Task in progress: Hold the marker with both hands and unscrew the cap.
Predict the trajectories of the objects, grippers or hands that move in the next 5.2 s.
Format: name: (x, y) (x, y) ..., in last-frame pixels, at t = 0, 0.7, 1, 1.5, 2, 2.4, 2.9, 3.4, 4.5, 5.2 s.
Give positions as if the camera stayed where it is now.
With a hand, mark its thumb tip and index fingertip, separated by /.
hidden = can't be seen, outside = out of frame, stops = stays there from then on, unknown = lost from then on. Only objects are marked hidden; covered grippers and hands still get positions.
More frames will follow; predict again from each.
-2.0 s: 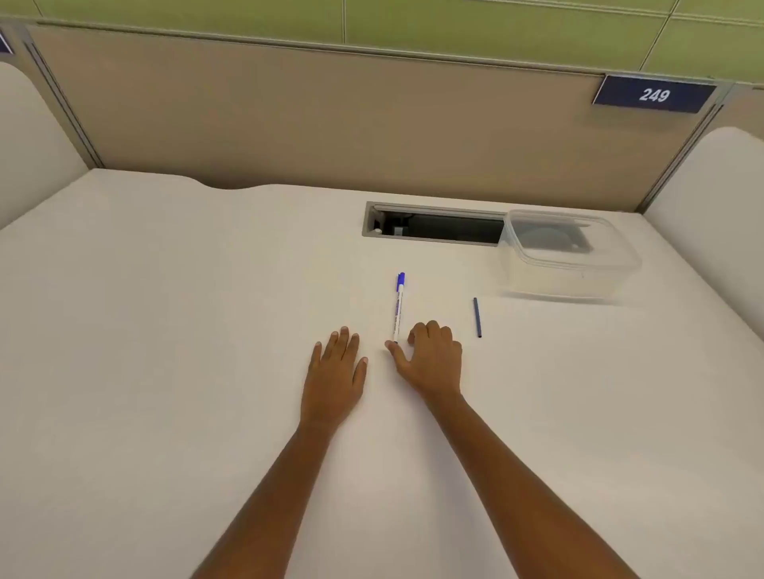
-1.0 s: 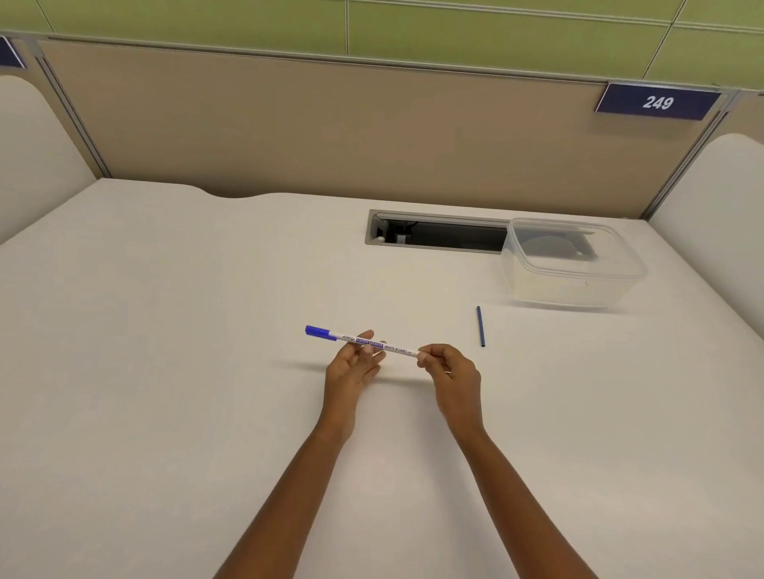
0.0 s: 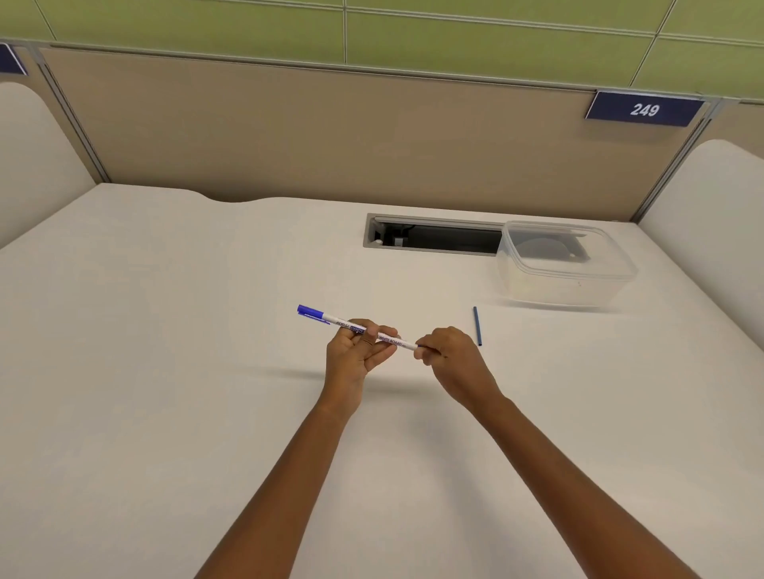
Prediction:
right hand: (426, 347)/(416, 357) (424, 348)/(429, 348) (429, 343)/(423, 359) (428, 329)/(424, 352) (431, 342)/(434, 368) (434, 332)/(438, 365) (432, 348)/(438, 359) (434, 337)/(441, 370) (432, 342)/(442, 368) (432, 341)/(436, 365)

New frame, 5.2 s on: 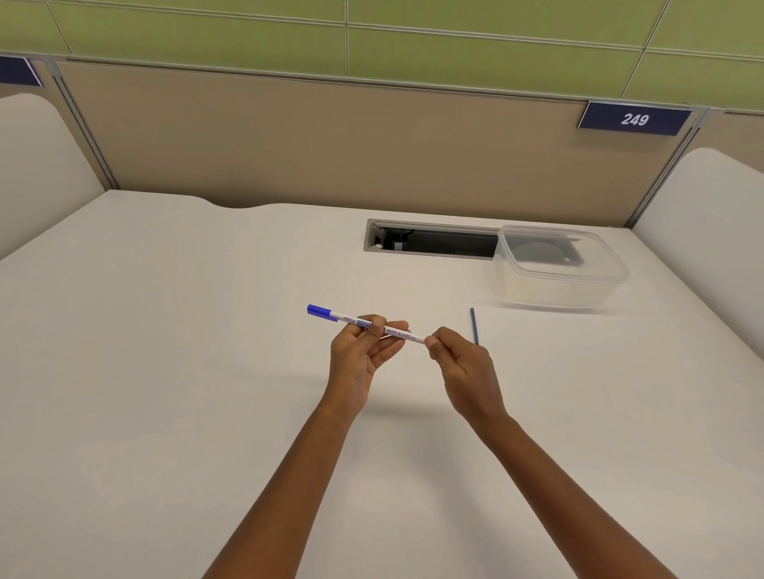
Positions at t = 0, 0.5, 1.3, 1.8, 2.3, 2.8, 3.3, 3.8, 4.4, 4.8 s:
left hand: (380, 317)/(387, 320) (379, 307)/(386, 306) (381, 307)/(387, 308) (379, 308)/(383, 307) (387, 308)/(391, 310) (382, 304)/(388, 304) (384, 304)/(388, 306) (383, 306)/(388, 308) (385, 306)/(392, 308) (379, 304)/(385, 305)
right hand: (430, 336)/(434, 358) (438, 315)/(426, 352) (432, 325)/(445, 348) (426, 335)/(429, 337) (441, 322)/(443, 354) (426, 338)/(430, 336) (435, 328)/(434, 357) (434, 324)/(425, 350) (445, 323)/(440, 356) (435, 322)/(427, 339)

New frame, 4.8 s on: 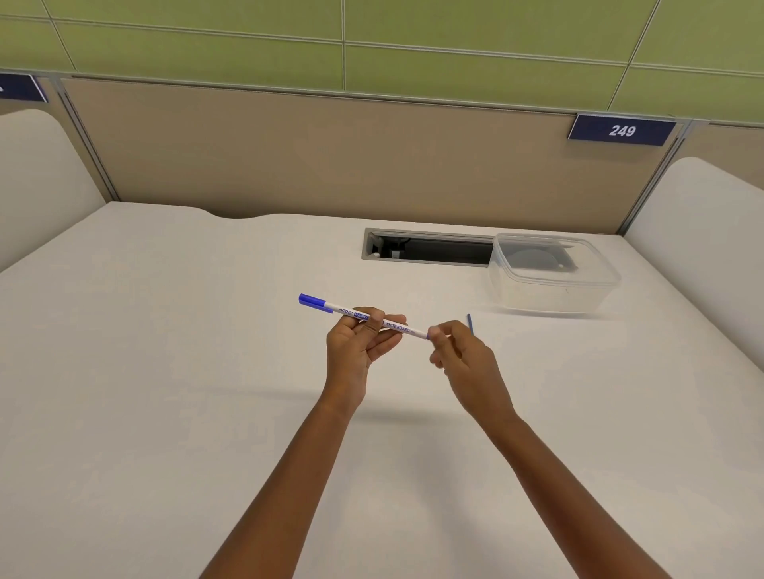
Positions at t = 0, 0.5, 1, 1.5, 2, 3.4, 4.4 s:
white marker with blue cap: (365, 316) (365, 322) (360, 317) (363, 316) (355, 318) (354, 320) (347, 316)
short blue end cap: (435, 338) (432, 336) (430, 334) (430, 331) (425, 333) hidden (417, 330)
right hand: (432, 327)/(425, 344) (435, 337)/(428, 344) (421, 337)/(426, 339) (435, 317)/(433, 351) (421, 336)/(424, 337) (421, 332)/(419, 350) (420, 315)/(420, 351)

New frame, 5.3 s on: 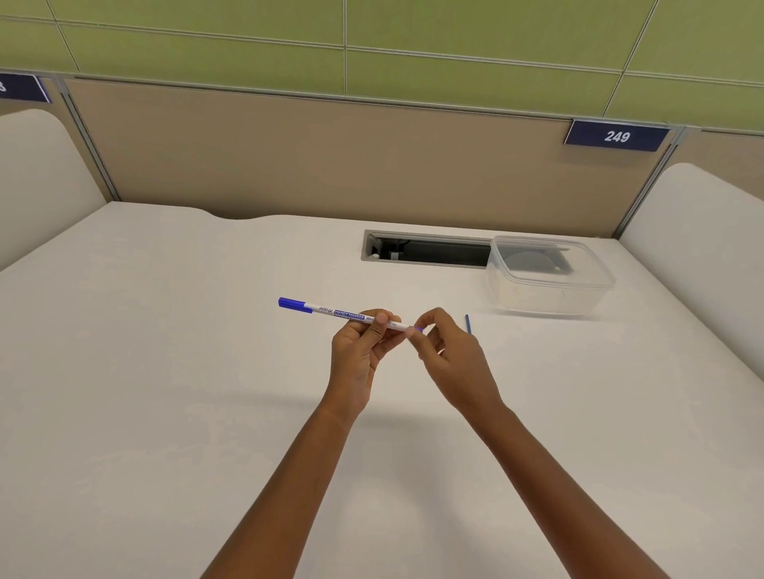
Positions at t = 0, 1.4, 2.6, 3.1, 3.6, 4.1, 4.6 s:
right hand: (410, 326)/(412, 337) (411, 333)/(415, 333) (423, 334)/(417, 347) (413, 331)/(415, 342) (430, 319)/(415, 350) (419, 329)/(419, 337) (416, 341)/(419, 335)

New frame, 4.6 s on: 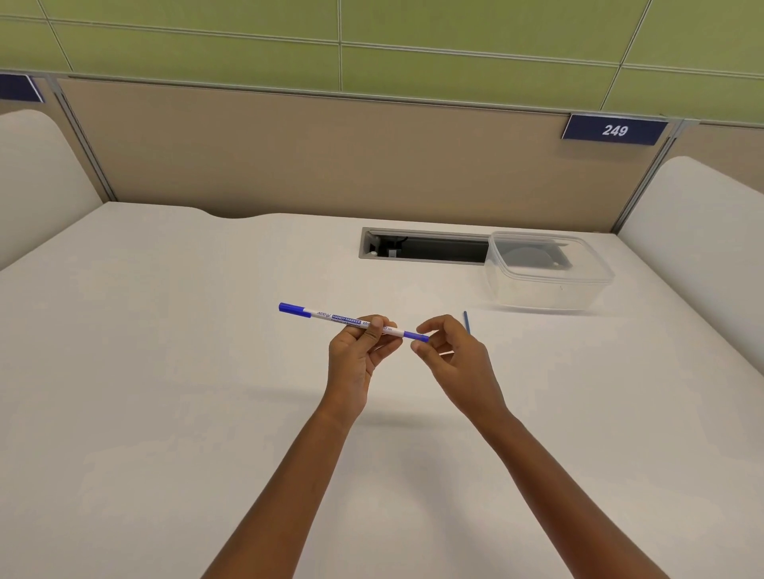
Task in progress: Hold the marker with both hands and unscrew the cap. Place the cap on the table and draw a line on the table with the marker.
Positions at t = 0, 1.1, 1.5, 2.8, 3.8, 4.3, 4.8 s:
white marker with blue cap: (341, 319) (330, 336) (331, 338) (417, 354) (414, 331) (413, 333) (436, 307)
short blue end cap: (417, 337) (452, 359) (447, 362) hidden hidden hidden hidden
left hand: (378, 319)/(389, 319) (365, 333)/(374, 335) (366, 334)/(376, 335) (390, 356)/(400, 384) (353, 354)/(348, 330) stops
right hand: (413, 339)/(416, 333) (464, 360)/(463, 366) (459, 370)/(462, 367) (406, 350)/(403, 354) (405, 330)/(407, 333) (401, 344)/(402, 344) (412, 317)/(412, 319)

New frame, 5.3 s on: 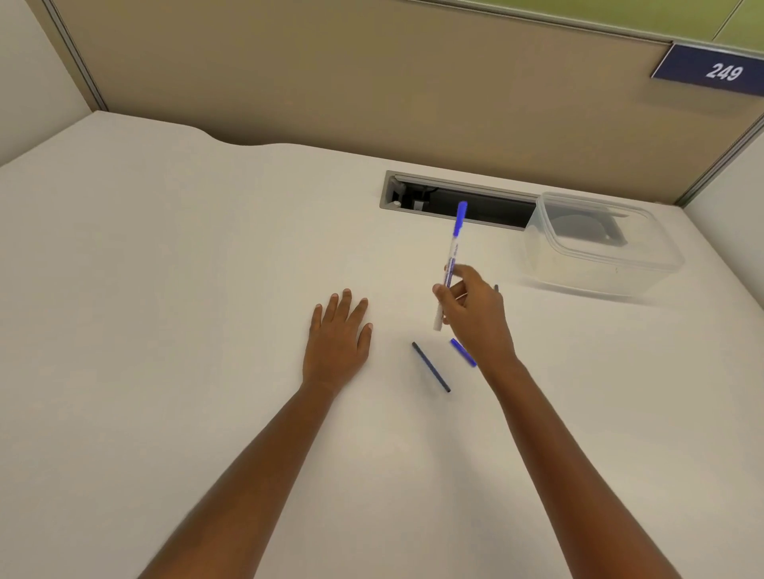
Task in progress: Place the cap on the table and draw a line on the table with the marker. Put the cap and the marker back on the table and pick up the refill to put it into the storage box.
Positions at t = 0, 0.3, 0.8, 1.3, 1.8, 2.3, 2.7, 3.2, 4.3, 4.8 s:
white marker with blue cap: (451, 265) (423, 307) (402, 316) stops
thin dark blue refill: (431, 367) (431, 367) (431, 367) (431, 367) (436, 358) (553, 255) (586, 218) (581, 254) (569, 261) (569, 261)
left hand: (364, 322)/(360, 293) (363, 322)/(360, 294) (364, 322)/(359, 293) (362, 321)/(359, 292) (361, 324)/(360, 295) (437, 292)/(430, 264) (464, 290)/(456, 262) (475, 284)/(467, 256) (420, 282)/(414, 256) (377, 312)/(370, 284)
right hand: (436, 281)/(446, 265) (418, 317)/(423, 315) (397, 324)/(406, 321) (426, 350)/(433, 349) (445, 355)/(440, 356) (555, 250)/(554, 247) (597, 217)/(586, 220) (577, 253)/(579, 252) (484, 278)/(476, 277) (406, 319)/(418, 320)

